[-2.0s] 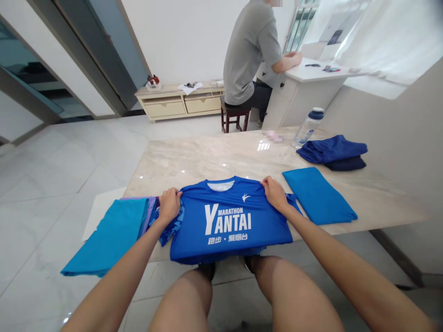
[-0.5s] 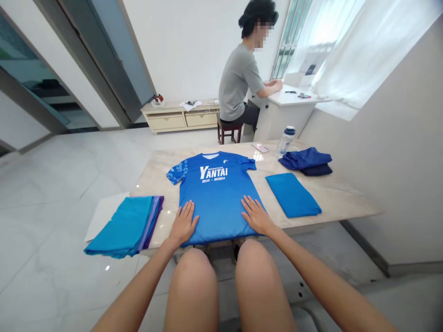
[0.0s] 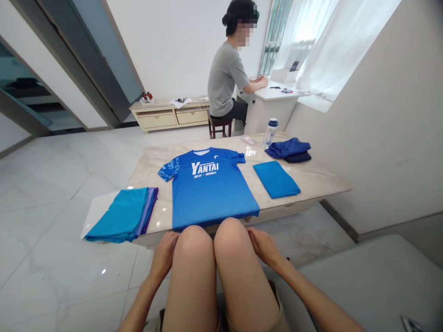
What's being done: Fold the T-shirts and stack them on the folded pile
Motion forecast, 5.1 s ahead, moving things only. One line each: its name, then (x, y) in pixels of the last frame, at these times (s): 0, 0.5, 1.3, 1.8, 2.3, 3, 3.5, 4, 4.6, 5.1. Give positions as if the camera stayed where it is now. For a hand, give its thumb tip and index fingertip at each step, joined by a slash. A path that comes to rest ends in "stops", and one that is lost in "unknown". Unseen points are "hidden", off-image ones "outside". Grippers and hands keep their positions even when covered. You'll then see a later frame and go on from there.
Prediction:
blue Yantai Marathon T-shirt: (210, 186) (209, 184) (210, 194) stops
left hand: (180, 238)/(184, 231) (185, 229)/(183, 233) (179, 246)/(179, 250) (156, 192)/(158, 191) (168, 179)/(161, 181) (162, 173)/(157, 171) (182, 173)/(181, 170) (188, 185)/(187, 177) stops
right hand: (251, 231)/(243, 227) (253, 211)/(256, 216) (248, 228)/(250, 234) (240, 196)/(241, 198) (227, 190)/(228, 192) (229, 188)/(230, 192) (229, 188)/(229, 192) (234, 182)/(233, 182) (253, 160)/(254, 163) (237, 162)/(239, 161)

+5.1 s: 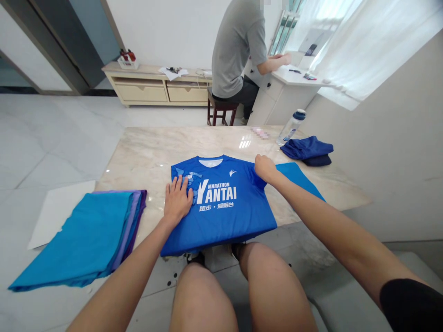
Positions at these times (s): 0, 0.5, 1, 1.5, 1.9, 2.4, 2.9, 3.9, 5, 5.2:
blue Yantai Marathon T-shirt: (217, 204) (216, 205) (217, 205) (216, 208) (217, 199) (220, 196) (223, 210) (219, 191) (214, 192) (214, 192)
right hand: (254, 164)/(256, 162) (234, 182)/(232, 173) (241, 185)/(239, 179) (239, 176)/(242, 172) (241, 150)/(239, 150) (261, 159)/(251, 158) (279, 221)/(272, 223) (249, 185)/(249, 182) unknown

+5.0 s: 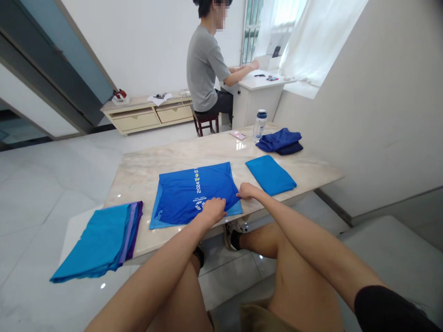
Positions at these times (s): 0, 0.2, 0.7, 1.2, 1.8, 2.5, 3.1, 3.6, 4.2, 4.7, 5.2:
blue Yantai Marathon T-shirt: (196, 193) (197, 193) (197, 195) (205, 198) (195, 201) (190, 204) (189, 201) (189, 201) (182, 201) (177, 205) (180, 210)
left hand: (225, 213)/(224, 207) (221, 212)/(221, 212) (244, 199)/(234, 196) (247, 200)/(242, 198) (188, 199)/(190, 206) (169, 208)/(170, 213) (168, 198)/(166, 200) (168, 202)/(166, 205) (158, 207)/(158, 208) (150, 214)/(150, 214) (157, 213)/(158, 219)

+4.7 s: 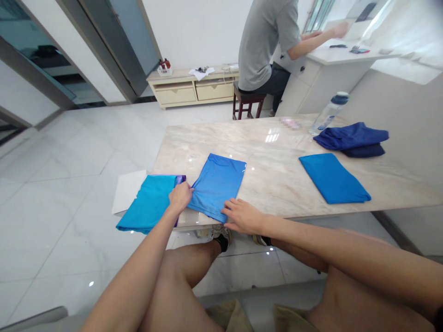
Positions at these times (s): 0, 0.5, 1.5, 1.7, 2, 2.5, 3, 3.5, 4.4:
blue Yantai Marathon T-shirt: (217, 186) (221, 192) (221, 189) (227, 171) (241, 172) (254, 169) (249, 192) (245, 192) (248, 187)
left hand: (191, 189)/(189, 189) (197, 189)/(197, 195) (210, 176)/(206, 180) (209, 169)/(207, 173) (222, 166)/(216, 167) (248, 163)/(231, 166) (232, 178)/(220, 180) (231, 203)/(222, 205) unknown
right hand: (225, 226)/(223, 214) (230, 221)/(233, 221) (240, 175)/(243, 179) (252, 160)/(253, 165) (272, 152)/(271, 158) (281, 150)/(279, 154) (269, 166)/(270, 170) (266, 197)/(274, 199) (265, 182)/(267, 179)

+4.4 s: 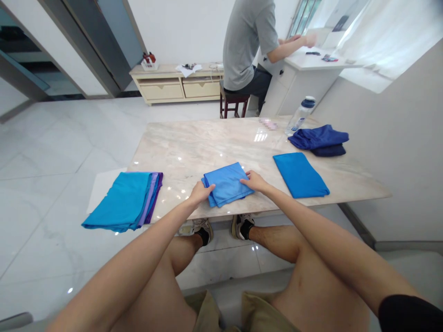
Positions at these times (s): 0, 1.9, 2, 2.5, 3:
blue Yantai Marathon T-shirt: (227, 184) (121, 200) stops
right hand: (241, 180)/(244, 176) (233, 198)/(234, 194) (230, 199)/(230, 194) (233, 203)/(234, 196) (223, 211)/(222, 206)

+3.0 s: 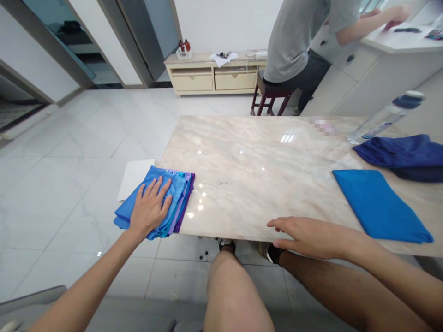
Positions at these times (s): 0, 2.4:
left hand: (170, 195)/(170, 179) outside/(227, 320)
right hand: (275, 242)/(267, 228) (430, 201)/(425, 197)

